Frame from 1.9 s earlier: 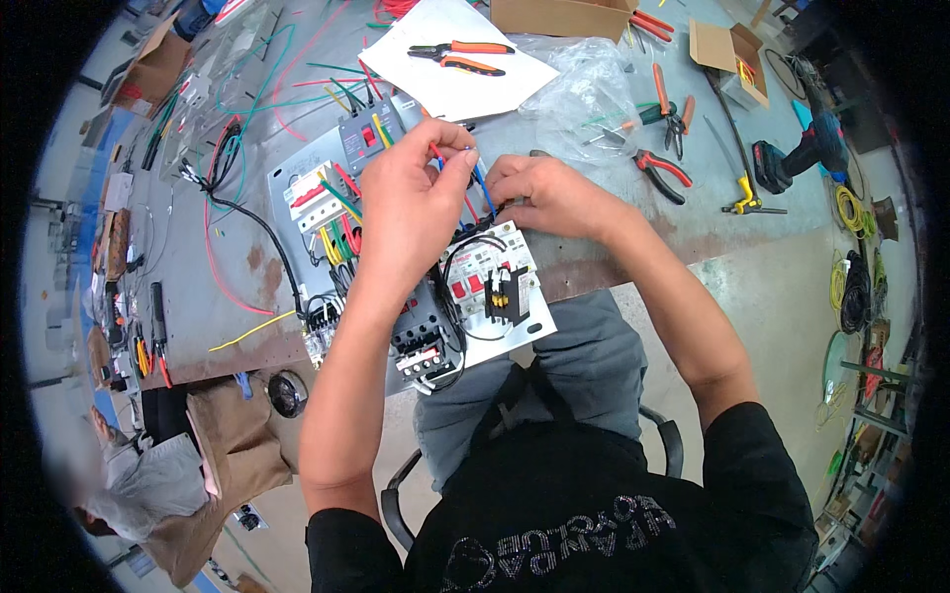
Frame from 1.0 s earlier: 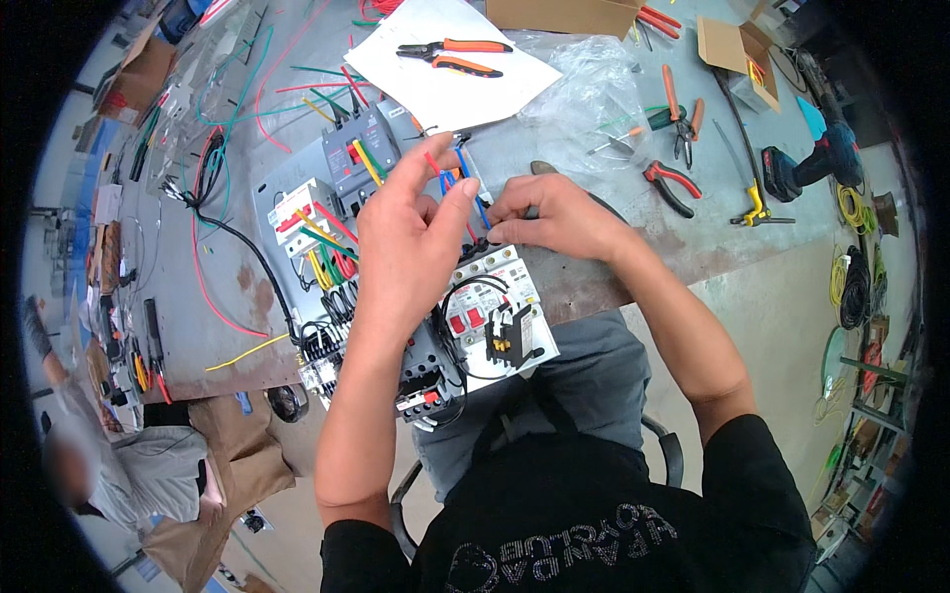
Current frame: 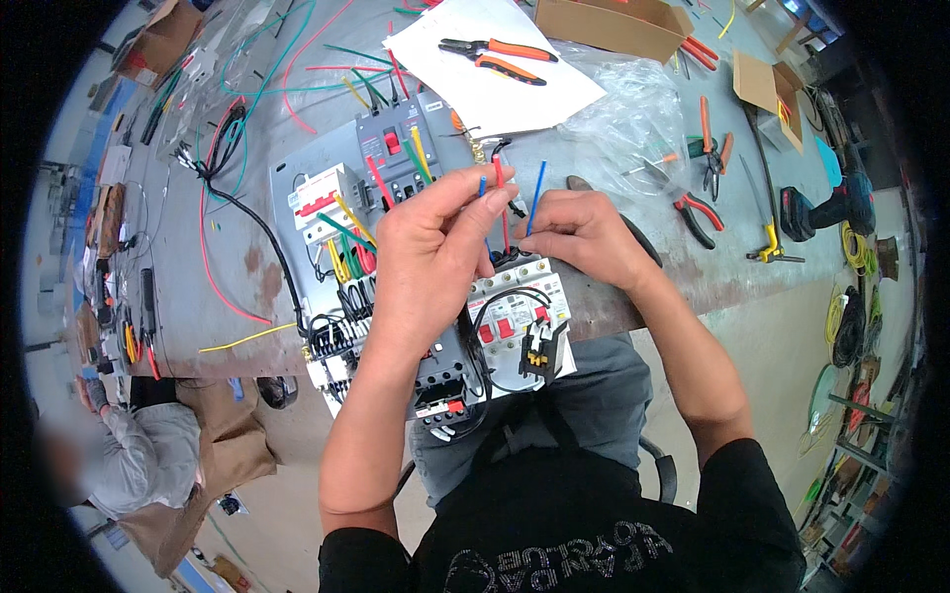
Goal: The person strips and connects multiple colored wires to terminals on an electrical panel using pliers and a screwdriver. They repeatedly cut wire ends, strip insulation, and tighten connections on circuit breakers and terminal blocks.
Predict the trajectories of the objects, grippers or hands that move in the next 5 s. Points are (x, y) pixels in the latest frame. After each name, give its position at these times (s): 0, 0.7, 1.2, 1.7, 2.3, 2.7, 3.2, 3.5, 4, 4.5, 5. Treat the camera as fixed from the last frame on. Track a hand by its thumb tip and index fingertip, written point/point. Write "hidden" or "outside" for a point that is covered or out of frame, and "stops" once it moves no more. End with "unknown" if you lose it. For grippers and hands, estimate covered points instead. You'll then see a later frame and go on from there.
black-handled diagonal cutting pliers: (609, 208) (609, 208) (609, 208) (609, 208) (609, 208) (609, 208) (600, 209) (613, 217) (626, 199) (565, 155) (554, 155)
short blue wire: (484, 196) (497, 201) (478, 216) (479, 227) (479, 227) (488, 218) (480, 206) (497, 189) (492, 188) (495, 191) (504, 184)
left hand: (503, 197)/(507, 181) (487, 180)/(502, 166) (463, 187)/(466, 148) (444, 255)/(442, 212) (450, 280)/(449, 253) (479, 236)/(465, 192) (516, 214)/(508, 186) (525, 204)/(528, 198) (513, 200)/(523, 181) (521, 199)/(533, 200) (517, 199)/(528, 210)
right hand: (528, 250)/(535, 241) (488, 254)/(500, 237) (532, 240)/(524, 212) (514, 223)/(528, 219) (513, 243)/(501, 218) (503, 236)/(496, 199) (600, 259)/(627, 218) (619, 241)/(620, 223) (614, 218)/(621, 206) (606, 167)/(576, 136) (592, 167)/(545, 119)

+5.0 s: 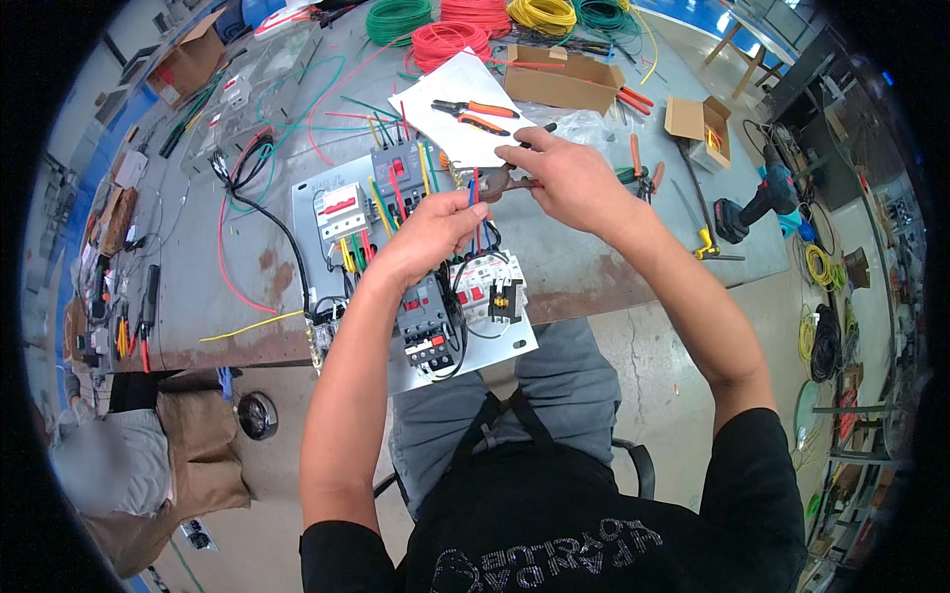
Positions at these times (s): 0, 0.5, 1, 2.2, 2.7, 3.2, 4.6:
black-handled diagonal cutting pliers: (512, 178) (506, 177) (507, 168) (493, 174) (482, 176) (485, 178) (502, 171)
short blue wire: (477, 196) (473, 199) (467, 200) (462, 201) (462, 201) (456, 196) (464, 212)
left hand: (486, 208)/(494, 220) (487, 209)/(499, 209) (485, 209)/(496, 207) (471, 207)/(485, 210) (472, 211)/(485, 213) (466, 215)/(478, 216) (461, 210)/(458, 237)
right hand: (540, 185)/(505, 152) (536, 173)/(515, 152) (527, 171)/(527, 155) (522, 168)/(487, 152) (505, 164)/(465, 151) (500, 176)/(500, 169) (530, 179)/(505, 144)

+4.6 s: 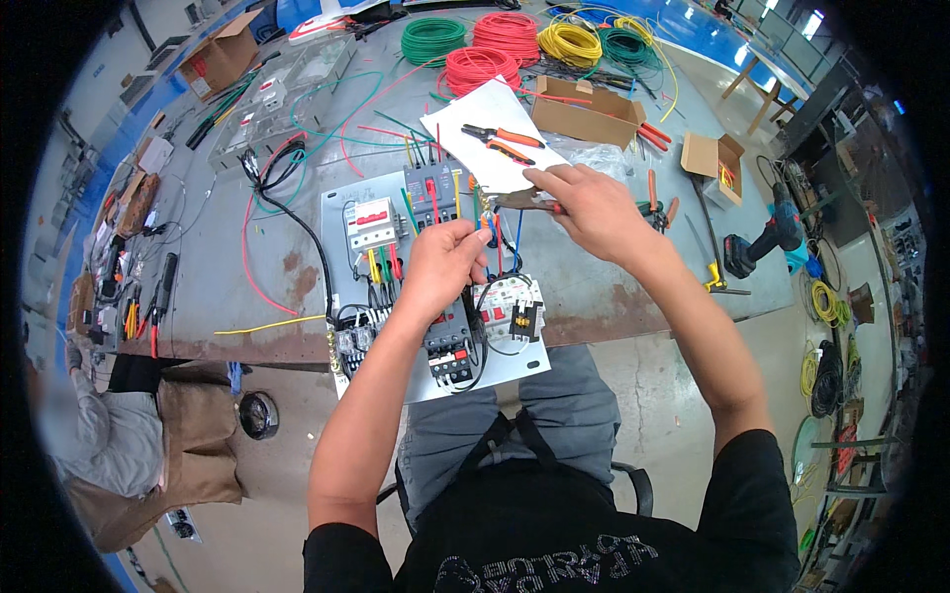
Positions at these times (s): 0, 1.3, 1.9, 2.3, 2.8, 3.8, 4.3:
black-handled diagonal cutting pliers: (531, 199) (516, 193) (587, 233) (539, 202) (508, 198) (503, 202) (498, 203)
left hand: (488, 232)/(483, 258) (488, 234)/(486, 250) (464, 237)/(444, 220) (476, 240)/(460, 234) (477, 235)/(462, 244) (480, 236)/(472, 248) (478, 234)/(468, 250)
right hand: (554, 208)/(534, 173) (532, 193)/(534, 180) (577, 246)/(578, 239) (563, 210)/(538, 175) (541, 199)/(502, 164) (534, 206)/(502, 176) (523, 195)/(511, 181)

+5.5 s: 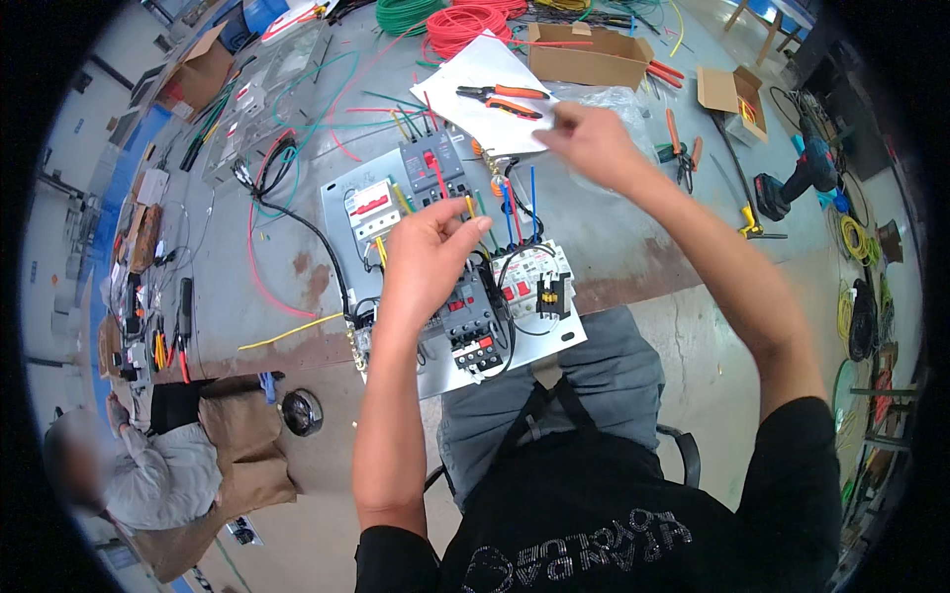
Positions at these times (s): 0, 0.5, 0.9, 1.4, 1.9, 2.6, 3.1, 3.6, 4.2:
black-handled diagonal cutting pliers: (558, 130) (616, 182) (623, 185) (545, 138) (432, 128) (424, 127) (440, 152) (448, 192) (447, 154)
short red wire: (441, 179) (441, 179) (448, 203) (442, 203) (433, 193) (429, 194) (432, 207) (435, 224) (429, 207)
left hand: (474, 217)/(468, 209) (436, 224)/(437, 200) (462, 243)/(468, 225) (464, 246)/(466, 239) (467, 245)/(469, 234) (463, 250)/(463, 247) (465, 249)/(464, 245) stops
right hand: (546, 134)/(560, 139) (587, 191)/(592, 203) (594, 197)/(594, 205) (517, 171)/(523, 163) (437, 172)/(456, 166) (433, 173)/(447, 158) (438, 188)/(453, 172) (449, 205)/(449, 187) (438, 191)/(451, 177)

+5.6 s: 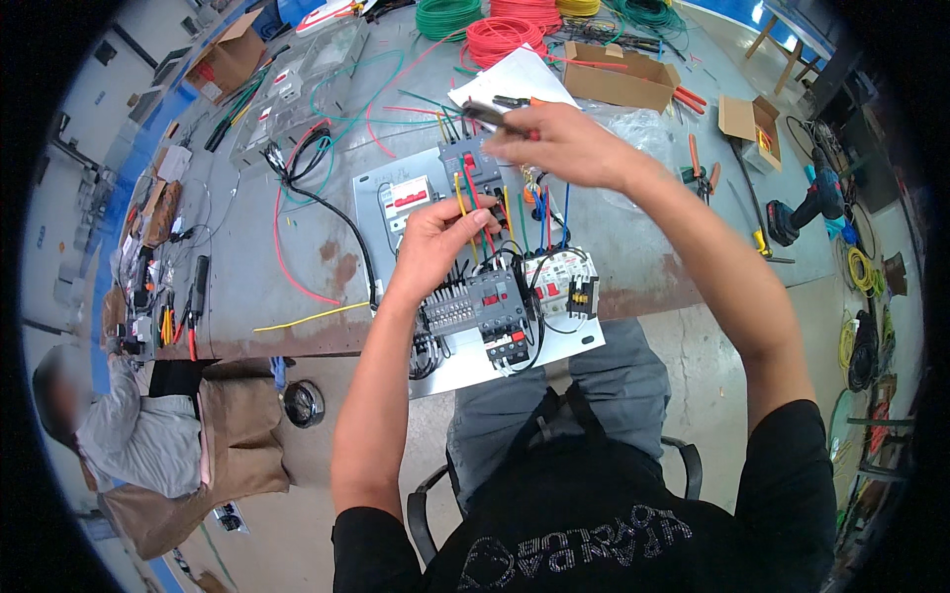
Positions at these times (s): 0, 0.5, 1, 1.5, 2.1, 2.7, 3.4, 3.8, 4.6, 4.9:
black-handled diagonal cutting pliers: (502, 122) (549, 152) (516, 173) (509, 170) (504, 174) (504, 176) (505, 171) (501, 164) (514, 152) (493, 163)
short red wire: (478, 205) (479, 204) (482, 208) (480, 208) (482, 212) (488, 222) stops
left hand: (484, 215)/(492, 206) (484, 205)/(492, 193) (487, 206)/(496, 205) (487, 206)/(496, 207) (486, 205)/(497, 207) (477, 173)/(471, 157) (477, 168)/(460, 172) (447, 125)/(441, 141) (470, 202)/(478, 196) (479, 200)/(485, 209)
right hand: (489, 153)/(501, 150) (563, 152)/(555, 137) (542, 178)/(520, 133) (527, 185)/(515, 132) (522, 184)/(514, 141) (519, 174)/(514, 138) (534, 180)/(521, 152) (532, 169)/(523, 149) (529, 154)/(509, 140) (514, 164)/(472, 140)

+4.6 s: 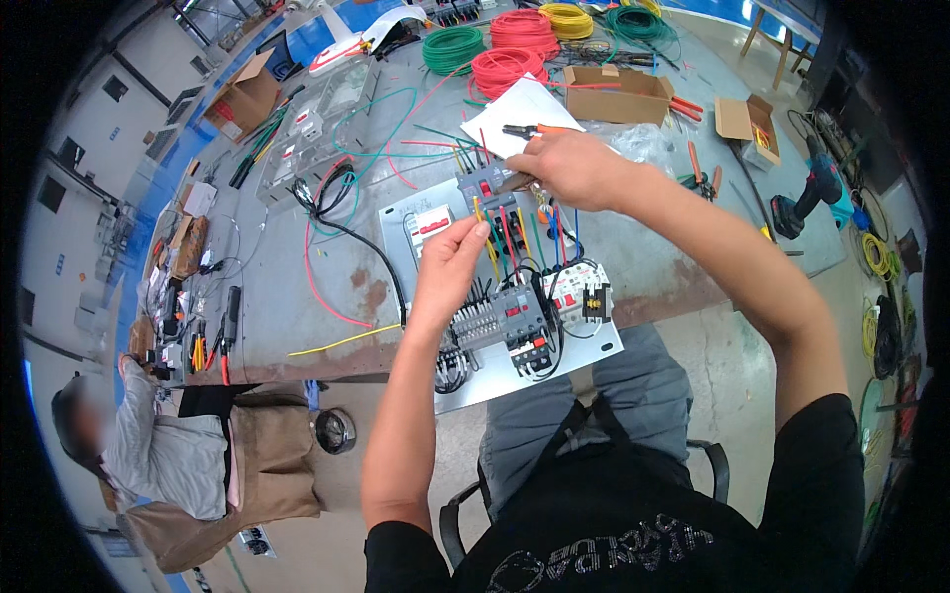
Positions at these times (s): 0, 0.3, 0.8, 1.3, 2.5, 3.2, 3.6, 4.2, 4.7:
black-handled diagonal cutting pliers: (525, 178) (507, 189) (500, 199) (500, 198) (626, 135) (671, 235) (674, 236) (659, 226) (640, 235)
left hand: (489, 225)/(496, 221) (497, 224)/(503, 232) (487, 225)/(498, 239) (488, 227)/(499, 240) (348, 241)/(356, 251) (465, 121)/(470, 112) outside/(571, 13) (498, 138)/(496, 126) (479, 241)/(468, 220)
right hand: (539, 178)/(520, 167) (526, 189)/(487, 169) (511, 194)/(465, 179) (499, 187)/(489, 175) (589, 144)/(609, 163) (648, 241)/(647, 238) (651, 245)/(649, 239) (642, 247)/(645, 240) (641, 254)/(653, 239)

